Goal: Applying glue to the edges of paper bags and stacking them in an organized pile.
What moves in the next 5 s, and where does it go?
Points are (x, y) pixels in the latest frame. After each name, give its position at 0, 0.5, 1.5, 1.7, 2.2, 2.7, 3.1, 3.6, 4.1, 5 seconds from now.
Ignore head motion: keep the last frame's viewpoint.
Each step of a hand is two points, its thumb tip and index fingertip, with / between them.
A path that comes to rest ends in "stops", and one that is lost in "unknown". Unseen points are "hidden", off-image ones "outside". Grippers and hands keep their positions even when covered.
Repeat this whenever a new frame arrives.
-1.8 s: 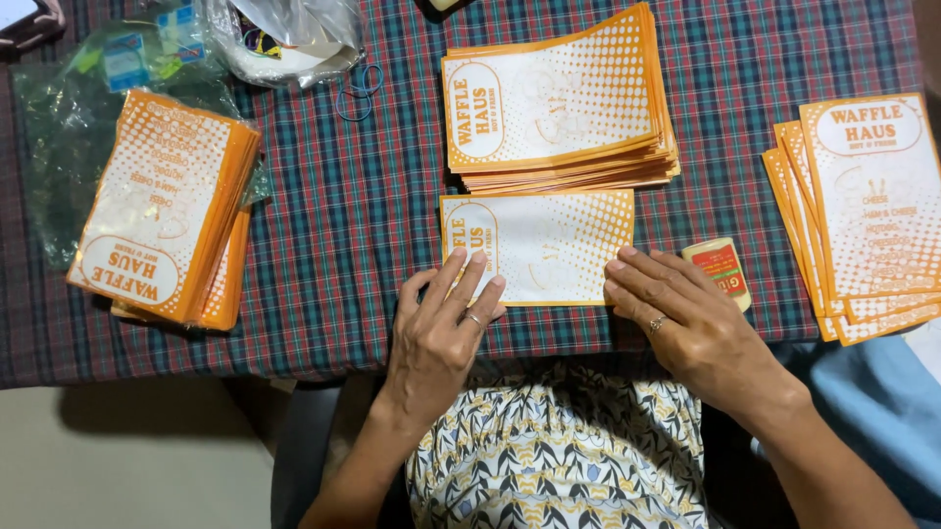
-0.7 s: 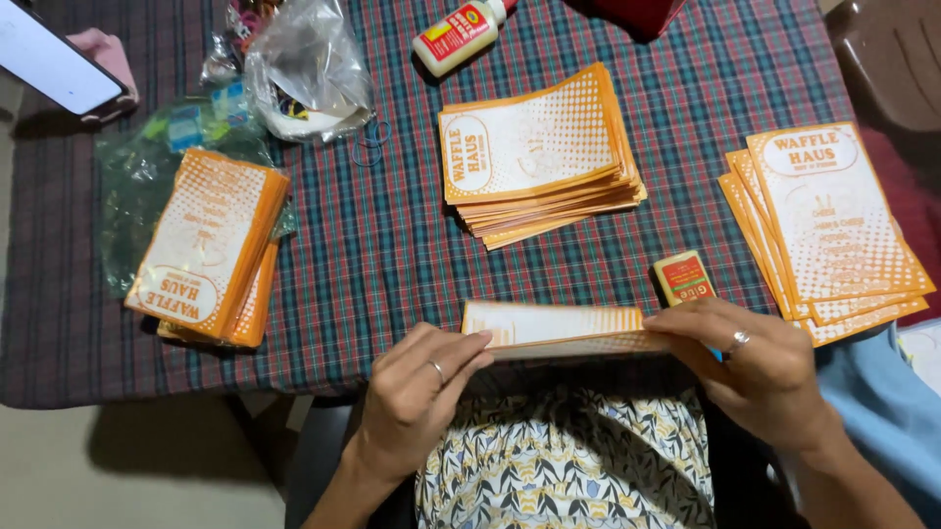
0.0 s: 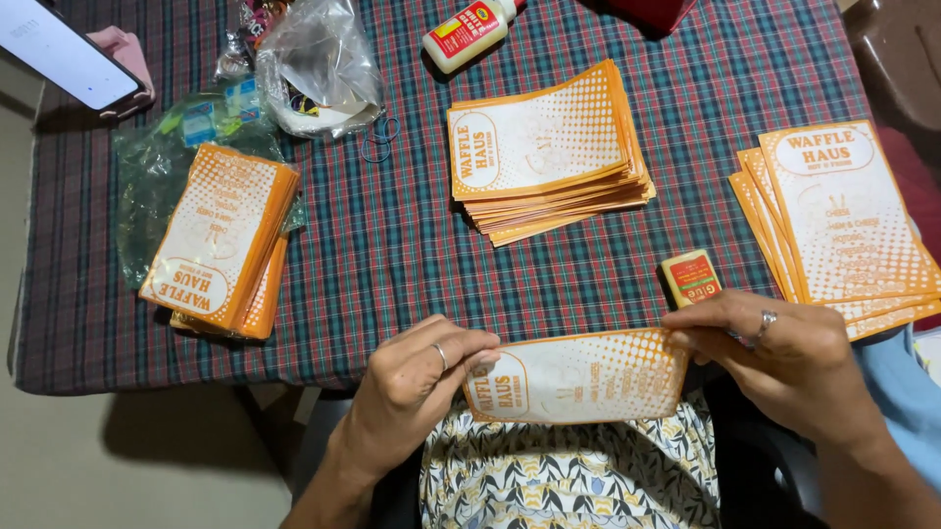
orange and white Waffle Haus paper bag: (575, 376) (548, 297) (541, 299) (540, 300) (538, 300) (537, 301) (537, 299) (885, 207) (858, 214) (857, 225)
orange and white Waffle Haus paper bag: (535, 140) (535, 140) (535, 140) (535, 140) (535, 140) (535, 140) (535, 140) (540, 134) (542, 149) (542, 278)
left hand: (498, 362)/(494, 338) (478, 315)/(470, 304) (557, 352)/(599, 334) (572, 353)/(602, 329) (606, 353)/(599, 323) (500, 278)/(495, 247) (459, 274)/(452, 243) (537, 201)/(532, 156) (545, 185)/(546, 180) (581, 316)/(568, 290)
right hand: (681, 341)/(671, 319) (638, 345)/(622, 326) (631, 352)/(626, 335) (629, 350)/(617, 325) (630, 273)/(619, 235) (580, 297)/(584, 245) (555, 368)/(553, 296) (931, 236)/outside (864, 239)/(900, 212) (632, 350)/(591, 308)

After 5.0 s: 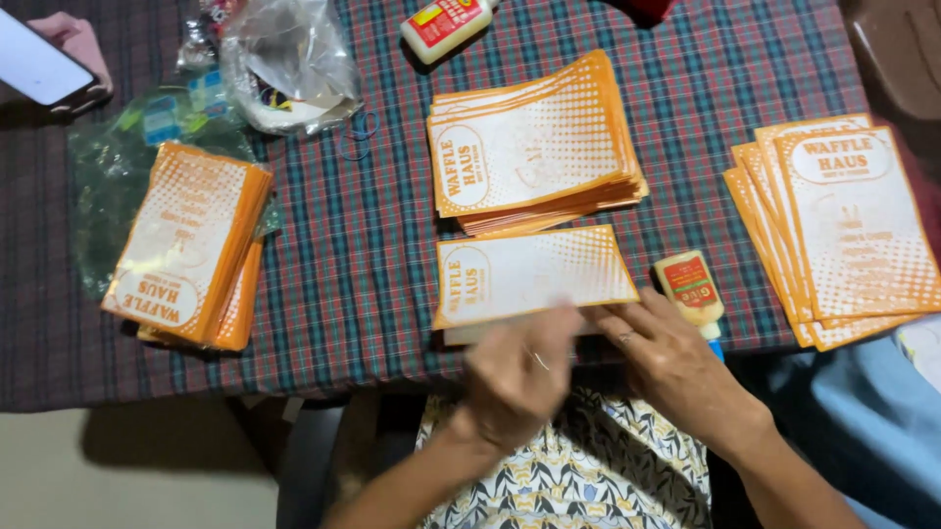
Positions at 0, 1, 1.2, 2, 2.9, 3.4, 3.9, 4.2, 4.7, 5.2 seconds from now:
small yellow glue bottle with blue nozzle: (691, 292) (691, 279) (693, 250) (669, 243) (639, 322) (503, 332) (703, 285) (684, 287) (683, 279) (683, 279)
left hand: (574, 320)/(561, 293) (574, 285)/(557, 270) (581, 286)/(559, 250) (587, 287)/(553, 276) (558, 272)/(564, 251) (552, 259)/(549, 279) (591, 368)/(597, 360) (530, 370)/(550, 375) (491, 349)/(495, 327) (489, 344)/(494, 322)
right hand: (626, 349)/(584, 308) (675, 303)/(691, 276) (685, 267)/(702, 242) (663, 256)/(674, 250) (640, 341)/(642, 310) (509, 345)/(505, 323) (705, 269)/(728, 244) (693, 277)/(707, 244) (618, 349)/(593, 327) (627, 341)/(595, 313)

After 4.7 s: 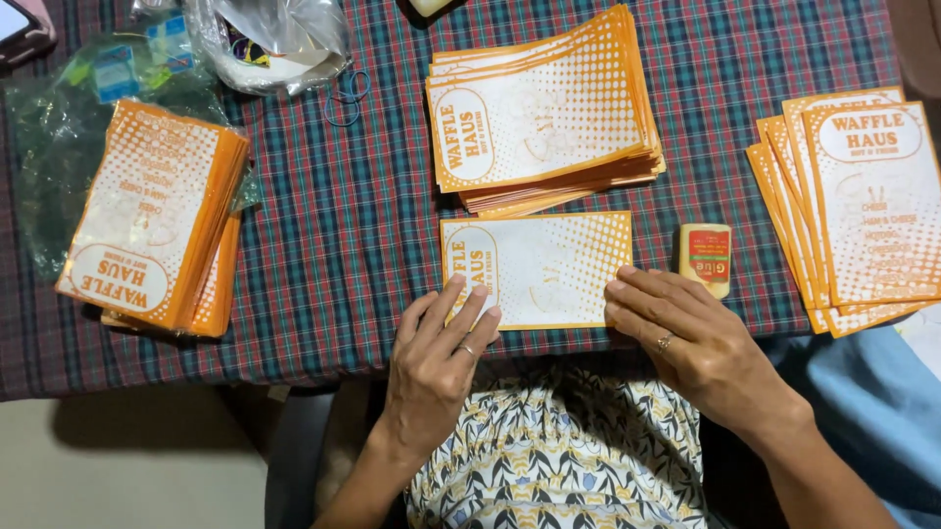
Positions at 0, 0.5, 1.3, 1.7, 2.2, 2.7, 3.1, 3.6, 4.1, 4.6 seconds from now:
orange and white Waffle Haus paper bag: (537, 272) (537, 270) (535, 269) (539, 264) (897, 218) (880, 203) (888, 203) stops
orange and white Waffle Haus paper bag: (535, 116) (535, 116) (535, 116) (535, 116) (531, 116) (522, 116) (519, 134) (528, 260) (535, 279) (531, 279)
left hand: (493, 333)/(499, 310) (490, 328)/(498, 305) (493, 260)/(495, 214) (423, 242)/(427, 205) (541, 173)/(532, 152) (534, 164)/(531, 150) (530, 176)/(519, 176) (559, 312)/(536, 315) (564, 297)/(548, 292) (577, 308)/(575, 308)
right hand: (630, 335)/(605, 312) (638, 326)/(606, 297) (619, 325)/(604, 216) (601, 340)/(567, 263) (930, 268)/(922, 227) (894, 229)/(923, 200) (778, 219)/(795, 205) (664, 326)/(652, 311) (644, 338)/(612, 319) (701, 282)/(718, 242)

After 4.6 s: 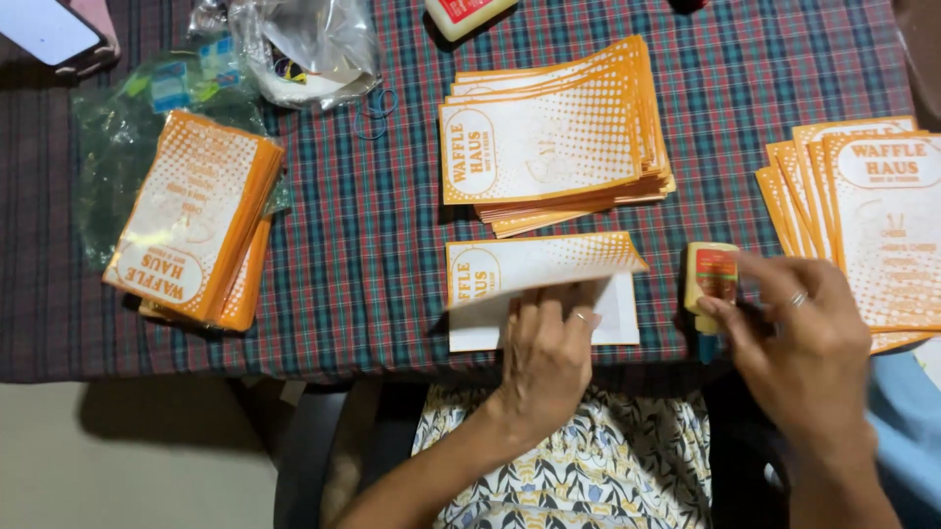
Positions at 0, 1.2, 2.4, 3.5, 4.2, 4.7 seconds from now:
small yellow glue bottle with blue nozzle: (712, 289) (690, 230) (617, 338) (707, 299) (715, 292) (715, 292)
left hand: (587, 320)/(585, 320) (602, 306)/(570, 249) (576, 273)/(550, 296) (561, 389)/(576, 389) (476, 348)/(496, 336) (492, 349)/(488, 328)
right hand: (710, 298)/(726, 260) (674, 244)/(692, 230) (626, 355)/(616, 323) (704, 286)/(719, 242) (632, 355)/(609, 335) (628, 345)/(606, 268)

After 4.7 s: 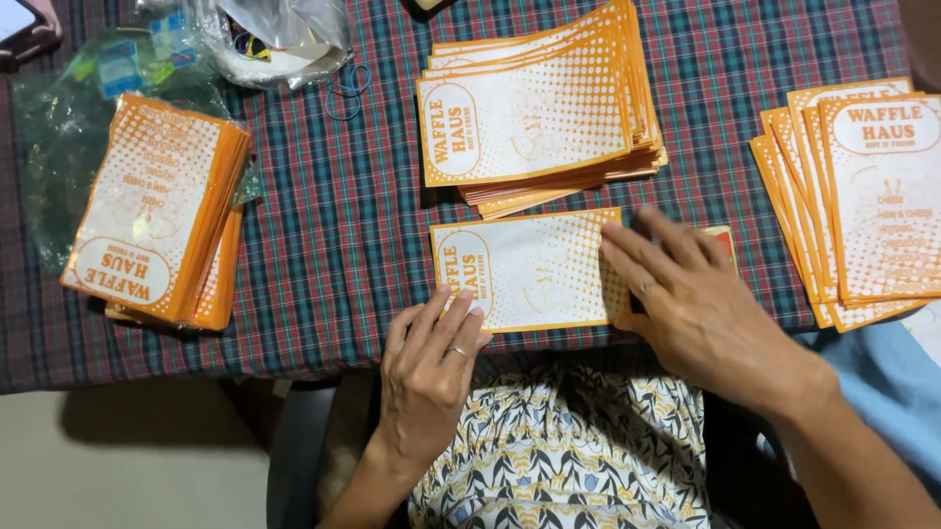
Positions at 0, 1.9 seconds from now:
orange and white Waffle Haus paper bag: (525, 116) (520, 139)
left hand: (486, 335)/(481, 313) (536, 173)/(533, 179)

